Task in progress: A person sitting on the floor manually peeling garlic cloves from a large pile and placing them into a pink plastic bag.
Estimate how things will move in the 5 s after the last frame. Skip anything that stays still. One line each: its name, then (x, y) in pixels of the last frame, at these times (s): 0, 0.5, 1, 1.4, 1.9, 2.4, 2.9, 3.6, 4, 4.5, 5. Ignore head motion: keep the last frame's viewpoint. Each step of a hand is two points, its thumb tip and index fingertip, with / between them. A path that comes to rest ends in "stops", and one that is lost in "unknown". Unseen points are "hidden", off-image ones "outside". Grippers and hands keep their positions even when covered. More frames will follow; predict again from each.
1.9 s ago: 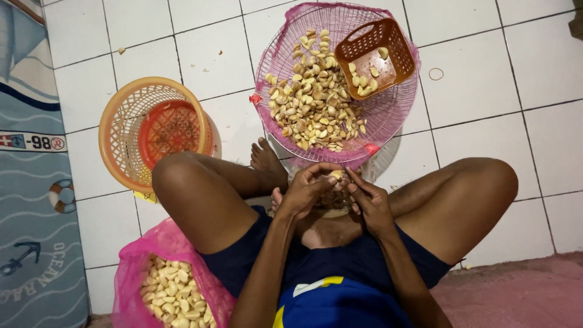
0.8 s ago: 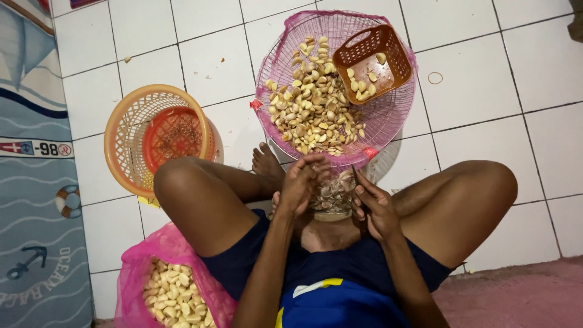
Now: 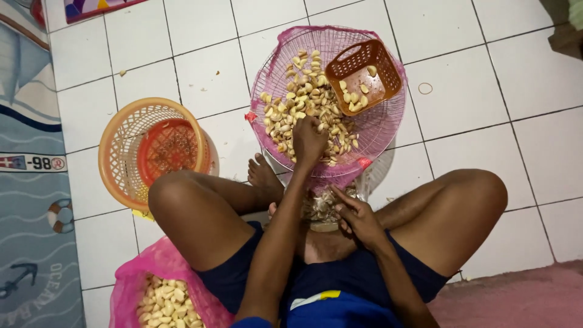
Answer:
small paring knife: (345, 206) (350, 196) (344, 195) (346, 197) (355, 193) (348, 198) (347, 195) (352, 193) (356, 192) (338, 207) (341, 208)
garlic clove: hidden (329, 174) (329, 182) (331, 187) (330, 185) (331, 186) (332, 186) (329, 184) (318, 177) hidden hidden
left hand: (324, 133)/(318, 128) (328, 178)/(328, 165) (329, 187)/(329, 177) (326, 190)/(333, 177) (333, 192)/(332, 177) (329, 193)/(329, 182) (330, 189)/(333, 177) (331, 190)/(329, 174) (312, 179)/(321, 166) (321, 146)/(327, 137) (339, 151)/(341, 145)
right hand: (338, 208)/(334, 188) (345, 201)/(344, 179) (339, 200)/(336, 180) (343, 201)/(341, 184) (351, 195)/(353, 176) (346, 204)/(344, 181) (347, 200)/(345, 182) (351, 198)/(351, 180) (353, 198)/(355, 179) (335, 210)/(326, 189) (340, 208)/(331, 195)

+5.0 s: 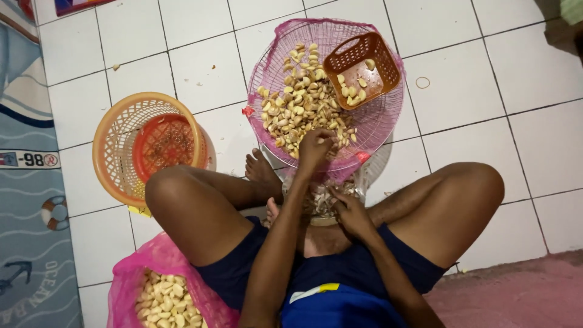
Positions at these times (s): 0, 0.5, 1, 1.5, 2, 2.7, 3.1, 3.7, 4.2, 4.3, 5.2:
small paring knife: (337, 201) (338, 197) (332, 196) (330, 195) (331, 195) (334, 193) (342, 188) (333, 196) (334, 192) (334, 193) (338, 202)
garlic clove: hidden (310, 175) (316, 188) (316, 190) (316, 190) (319, 184) (315, 185) (318, 186) (318, 189) (318, 189) hidden
left hand: (335, 144)/(337, 138) (306, 177)/(309, 168) (320, 192)/(315, 183) (323, 194)/(317, 185) (322, 193)/(314, 185) (321, 191)/(314, 181) (310, 187)/(312, 179) (313, 190)/(317, 179) (316, 192)/(314, 174) (316, 191)/(317, 174) (288, 121)/(289, 115)
right hand: (336, 201)/(327, 189) (334, 202)/(328, 183) (327, 204)/(323, 183) (328, 200)/(323, 183) (329, 202)/(324, 183) (334, 199)/(331, 180) (346, 194)/(344, 176) (334, 203)/(329, 183) (336, 200)/(333, 180) (336, 199)/(331, 181) (333, 201)/(331, 185)

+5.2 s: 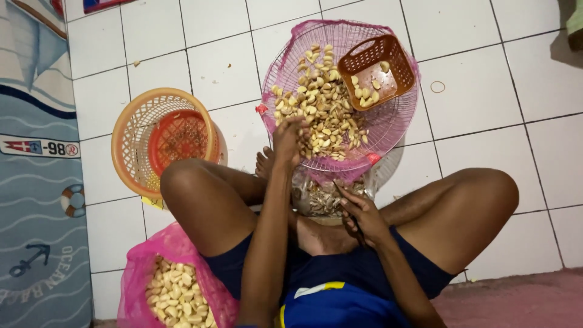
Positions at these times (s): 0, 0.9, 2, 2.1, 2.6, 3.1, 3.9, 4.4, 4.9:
small paring knife: (347, 204) (339, 200) (344, 196) (343, 196) (338, 195) (339, 193) (340, 192) (341, 197) (336, 200)
garlic clove: hidden hidden (327, 178) (327, 178) (322, 184) (326, 189) (321, 183) stops
left hand: (301, 121)/(302, 116) (310, 128)/(312, 123) (325, 181)/(326, 169) (324, 182)/(325, 171) (325, 189)/(322, 180) (321, 188)/(323, 178) stops
right hand: (343, 202)/(341, 187) (336, 205)/(333, 186) (340, 203)/(338, 175) (340, 204)/(337, 177) (333, 200)/(328, 177) (339, 198)/(336, 179) (343, 200)/(339, 181) (340, 206)/(338, 182) (339, 208)/(332, 187)

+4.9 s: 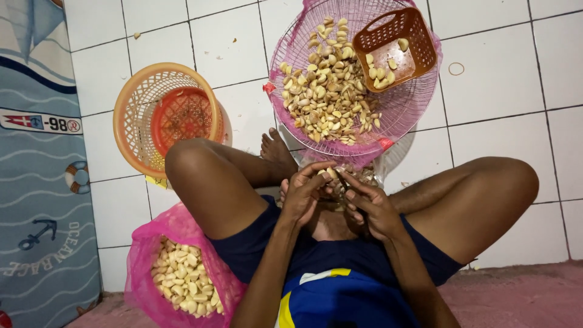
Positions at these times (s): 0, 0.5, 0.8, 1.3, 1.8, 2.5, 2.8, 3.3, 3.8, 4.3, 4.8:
small paring knife: (347, 187) (347, 187) (348, 184) (344, 188) (349, 186) (364, 183) (376, 178) (374, 174) (372, 175) (358, 187) (353, 185)
garlic clove: (331, 173) (330, 174) (333, 173) (330, 175) (330, 176) (336, 178) (340, 182) hidden hidden hidden hidden
handful of peeled garlic cloves: (321, 173) (320, 174) (319, 175) (319, 178) (319, 175) (323, 182) (325, 180) (333, 146) (389, 55) (393, 47) (393, 47)
left hand: (330, 175)/(333, 162) (329, 177)/(332, 165) (328, 177)/(334, 164) (337, 183)/(333, 168) (326, 177)/(331, 162) (328, 176)/(339, 166) (334, 179)/(340, 172) (330, 132)/(337, 128) (373, 53)/(378, 52) (290, 111)/(291, 105) (320, 124)/(323, 116)
right hand: (350, 195)/(343, 173) (347, 196)/(341, 173) (350, 193)/(344, 174) (348, 197)/(341, 173) (354, 194)/(347, 173) (368, 192)/(363, 168) (380, 183)/(373, 156) (377, 181)/(375, 159) (374, 180)/(373, 160) (354, 188)/(351, 174) (350, 191)/(348, 174)

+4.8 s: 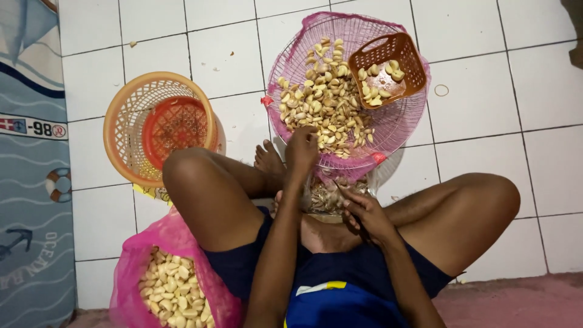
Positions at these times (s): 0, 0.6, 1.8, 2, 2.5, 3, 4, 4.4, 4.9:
small paring knife: (347, 200) (347, 198) (360, 166) (359, 167) (355, 168) (352, 169) (346, 193) stops
garlic clove: hidden hidden (341, 150) (341, 152) (342, 156) (339, 158) (318, 155) (325, 175) (332, 183)
left hand: (316, 139)/(319, 131) (308, 136)/(306, 129) (340, 156)/(338, 144) (340, 156)/(338, 145) (340, 163)/(339, 152) (340, 167)/(338, 156) (320, 157)/(316, 147) (328, 180)/(324, 166) (330, 189)/(330, 177)
right hand: (345, 205)/(343, 189) (344, 206)/(342, 186) (349, 175)/(352, 149) (349, 173)/(350, 147) (348, 177)/(348, 154) (348, 174)/(349, 154) (343, 197)/(337, 183) (345, 200)/(341, 176) (345, 206)/(340, 174)

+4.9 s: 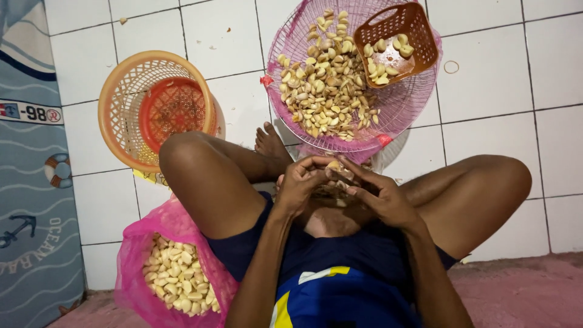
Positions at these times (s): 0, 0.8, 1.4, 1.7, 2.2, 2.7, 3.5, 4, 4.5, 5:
right hand: (347, 189)/(343, 157) (340, 188)/(334, 166) (350, 183)/(343, 165) (353, 185)/(347, 162) (346, 190)/(341, 166) (346, 183)/(340, 165) (349, 186)/(347, 166) (361, 187)/(359, 164) (349, 196)/(342, 175) (347, 194)/(342, 172)

